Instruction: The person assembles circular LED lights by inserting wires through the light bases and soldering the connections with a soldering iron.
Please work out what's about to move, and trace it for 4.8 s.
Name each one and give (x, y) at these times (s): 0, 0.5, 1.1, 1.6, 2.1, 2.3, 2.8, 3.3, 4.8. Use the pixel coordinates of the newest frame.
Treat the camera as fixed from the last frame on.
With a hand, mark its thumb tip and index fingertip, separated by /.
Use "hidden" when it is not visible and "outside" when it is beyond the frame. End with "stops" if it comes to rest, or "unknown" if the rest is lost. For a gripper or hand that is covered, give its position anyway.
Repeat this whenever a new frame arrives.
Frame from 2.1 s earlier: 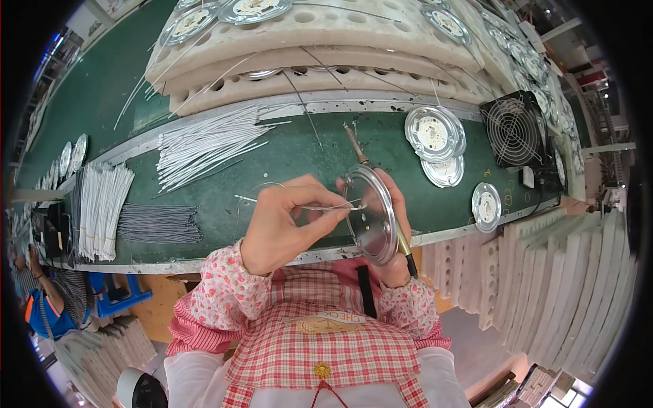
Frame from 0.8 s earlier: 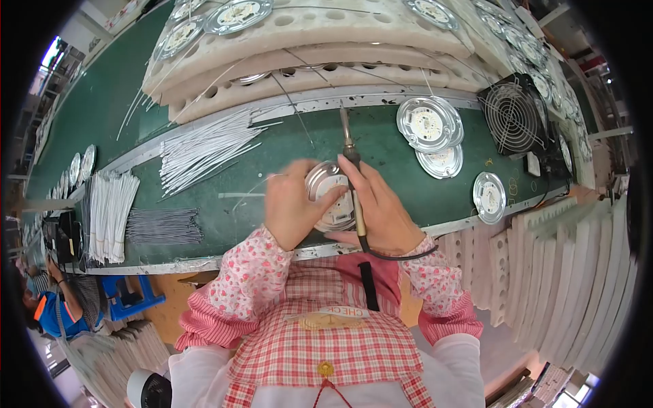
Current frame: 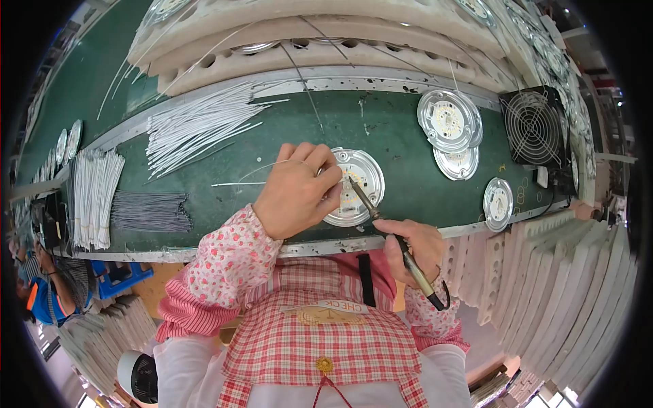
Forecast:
soldering iron: (396, 240) (396, 232) (404, 209) (386, 247) (419, 221) (410, 203) (405, 200) (394, 187) (398, 239)
round silver LED light base: (350, 188) (350, 188) (346, 182) (363, 241) (373, 194) (368, 184) (365, 182) (347, 202) (341, 196)
white wire: (247, 184) (247, 184) (238, 193) (290, 165) (349, 136) (318, 118) (314, 108) (347, 128) (400, 159)
thin gray wire: hidden hidden hidden hidden hidden (259, 191) (345, 186) (309, 199) (234, 201)
curved solder wire: (267, 165) (266, 166) (262, 184) (130, 208) (122, 202) (198, 184) (277, 188) (259, 176) (269, 184)
left hand: (331, 189)/(331, 182) (337, 185)/(333, 180) (316, 196)/(341, 169) (168, 199)/(167, 185) (161, 185)/(159, 182) (270, 191)/(266, 182) (347, 192)/(354, 182) (324, 199)/(331, 188) (325, 198)/(323, 192)
right hand: (387, 236)/(381, 222) (392, 226)/(383, 213) (377, 214)/(393, 184) (362, 268)/(375, 243) (389, 208)/(408, 187) (383, 192)/(402, 173) (377, 194)/(397, 171) (342, 254)/(380, 160) (389, 231)/(380, 219)

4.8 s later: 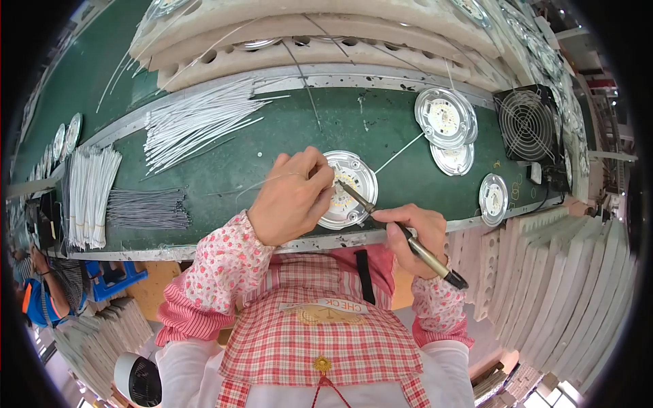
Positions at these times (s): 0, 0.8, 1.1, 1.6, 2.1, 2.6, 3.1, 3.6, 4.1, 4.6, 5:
soldering iron: (399, 232) (412, 221) (453, 157) (472, 160) (400, 183) (395, 198) (389, 192) (388, 198) (405, 210) (400, 223) (408, 214)
round silver LED light base: (342, 190) (342, 190) (342, 191) (352, 103) (349, 97) stops
round silver LED light base: (443, 117) (443, 117) (443, 117) (447, 146) (376, 191) (370, 200) (368, 202) (351, 205) (342, 187) stops
thin gray wire: hidden hidden hidden hidden hidden (279, 185) (321, 197) (288, 198) (259, 199) (235, 200) hidden
curved solder wire: (270, 178) (259, 211) (228, 206) (179, 197) (138, 189) (213, 180) (257, 190) (255, 198) (251, 179) (274, 194) (288, 195)
left hand: (326, 193)/(324, 186) (309, 208)/(335, 186) (319, 203)/(340, 177) (341, 89)/(329, 67) (172, 187)/(170, 183) (287, 192)/(285, 184) (344, 205)/(347, 193) (336, 211)/(332, 204) (328, 171)/(312, 150) (325, 195)/(327, 181) (335, 187)/(338, 177)
right hand: (391, 223)/(381, 212) (403, 213)/(398, 200) (424, 157)/(456, 133) (427, 162)/(482, 134) (363, 227)/(397, 154) (355, 246)/(392, 158) (391, 245)/(382, 156) (317, 242)/(383, 177) (376, 216)/(393, 192) (395, 223)/(386, 213) (405, 206)/(391, 201)

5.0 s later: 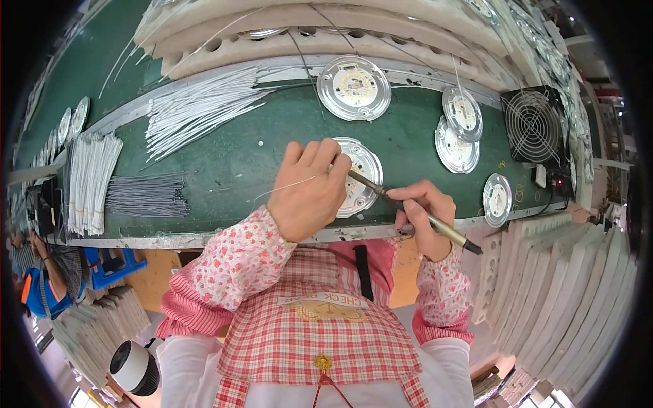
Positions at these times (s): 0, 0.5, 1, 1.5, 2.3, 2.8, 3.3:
soldering iron: (410, 209) (411, 207) (384, 206) (400, 212) (391, 203) (389, 166) (379, 189)
round silver LED light base: (346, 177) (346, 177) (357, 209) (362, 197) (373, 180) (354, 175) (339, 183)
thin gray wire: hidden hidden hidden (287, 175) (301, 136) (309, 113) (331, 123)
white wire: hidden hidden hidden (222, 108) (263, 179) (251, 185) (237, 171)
curved solder wire: (288, 185) (260, 211) hidden hidden (270, 188) (257, 178) (260, 173)
left hand: (336, 179)/(339, 168) (307, 196)/(336, 171) (262, 115)/(261, 101) (227, 112)/(223, 104) (350, 185)/(355, 174) (335, 175)/(334, 169) (335, 158)/(322, 123)
right hand: (408, 201)/(392, 195) (414, 199)/(399, 192) (344, 244)/(380, 188) (387, 225)/(391, 202) (356, 211)/(377, 184) (326, 216)/(386, 129) (338, 210)/(382, 154)

